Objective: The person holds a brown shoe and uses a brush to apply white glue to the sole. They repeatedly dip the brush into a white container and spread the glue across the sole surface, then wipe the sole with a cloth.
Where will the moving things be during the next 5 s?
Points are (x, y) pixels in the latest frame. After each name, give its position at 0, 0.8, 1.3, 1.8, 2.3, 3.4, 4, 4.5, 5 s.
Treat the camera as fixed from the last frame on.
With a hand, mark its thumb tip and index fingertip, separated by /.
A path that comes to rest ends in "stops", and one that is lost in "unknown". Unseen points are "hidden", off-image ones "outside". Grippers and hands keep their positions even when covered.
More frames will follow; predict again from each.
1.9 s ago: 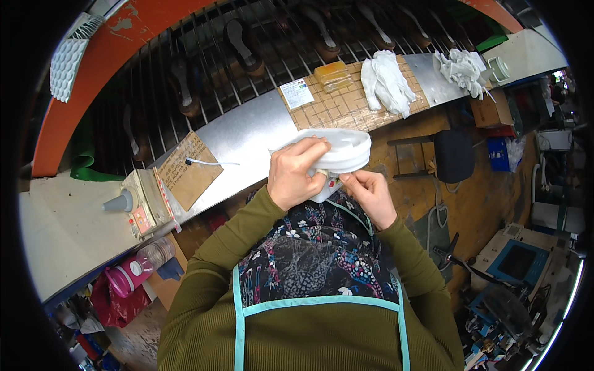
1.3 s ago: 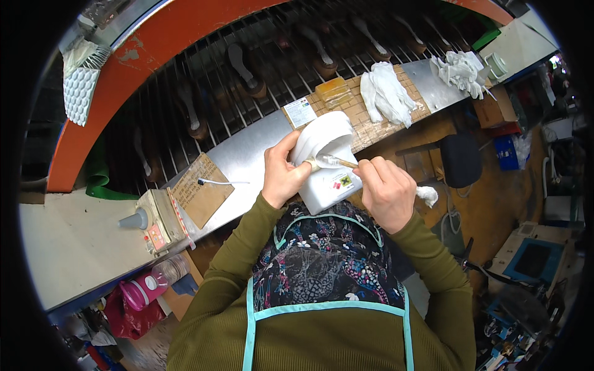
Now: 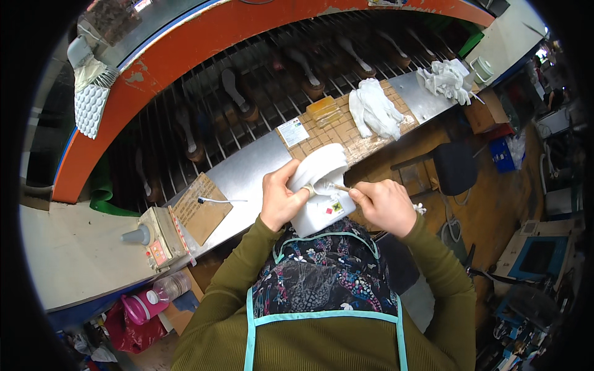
white plastic glue container: (320, 195) (319, 196) (323, 205) (324, 206) (325, 201) (321, 193) (315, 211) (321, 222) (319, 221)
wooden stick with cloth-wrapped ends: (369, 197) (374, 180) (375, 191) (380, 181) (381, 177) (381, 143) (383, 181) (385, 214) (394, 204)
left hand: (305, 187)/(304, 174) (312, 181)/(314, 160) (316, 193)/(318, 167) (318, 192)/(319, 168) (319, 189)/(320, 163) (318, 179)/(323, 155) (325, 188)/(339, 169) (338, 200)/(354, 188) (340, 203)/(354, 187)
right hand: (351, 193)/(359, 196) (360, 177)/(368, 177) (359, 184)/(366, 185) (365, 176)/(378, 180) (376, 180)/(377, 177) (380, 155)/(377, 151) (374, 187)/(377, 181) (376, 212)/(385, 219) (382, 206)/(386, 205)

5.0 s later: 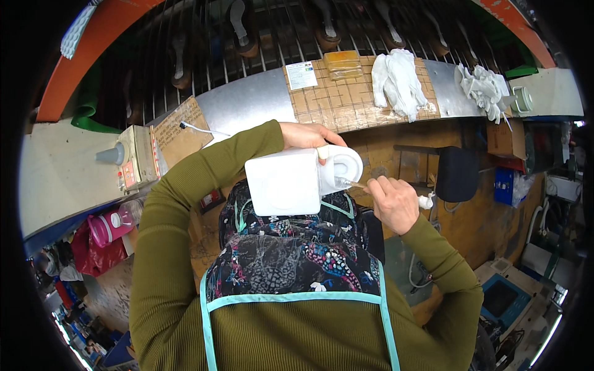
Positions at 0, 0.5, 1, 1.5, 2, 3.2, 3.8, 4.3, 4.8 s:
white plastic glue container: (296, 180) (297, 185) (294, 184) (296, 185) (293, 167) (309, 117) (322, 109) (346, 132) (365, 120)
wooden stick with cloth-wrapped ends: (382, 191) (377, 198) (369, 200) (381, 206) (431, 178) (348, 165) (350, 176) (373, 193) (397, 178)
left hand: (324, 168)/(346, 156) (324, 172)/(348, 157) (321, 170)/(346, 159) (322, 176)/(351, 168) (318, 144)/(338, 123) (285, 125)/(303, 119) (288, 133)/(320, 128) (308, 140)/(336, 136) (323, 120)/(355, 124)
right hand: (369, 189)/(374, 189) (368, 190)/(372, 193) (359, 190)/(364, 203) (361, 198)/(365, 201) (434, 165)/(423, 184) (342, 165)/(335, 150) (345, 166)/(335, 171) (361, 185)/(360, 184) (380, 173)/(387, 173)

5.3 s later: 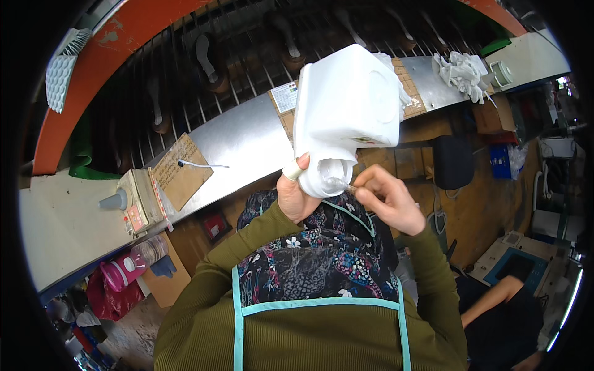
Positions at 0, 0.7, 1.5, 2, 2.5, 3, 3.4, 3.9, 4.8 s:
white plastic glue container: (345, 111) (304, 98) (300, 100) (293, 79) (268, 75) (239, 84) (258, 81) (240, 81) (208, 116)
wooden stick with cloth-wrapped ends: (369, 198) (363, 196) (328, 215) (303, 214) (279, 207) (311, 220) (336, 206) (306, 205) (289, 185)
left hand: (302, 152)/(332, 137) (253, 127)/(323, 106) (221, 138)/(263, 110) (198, 140)/(243, 95) (193, 138)/(237, 97) (183, 157)/(213, 98) (203, 150)/(230, 99) (194, 163)/(213, 105) (185, 165)/(216, 119)
right hand: (357, 192)/(361, 195) (349, 189)/(352, 190) (305, 210)/(311, 215) (278, 201)/(274, 208) (267, 183)/(265, 212) (309, 212)/(318, 203) (335, 209)/(328, 191) (299, 202)/(283, 213) (284, 174)/(283, 192)

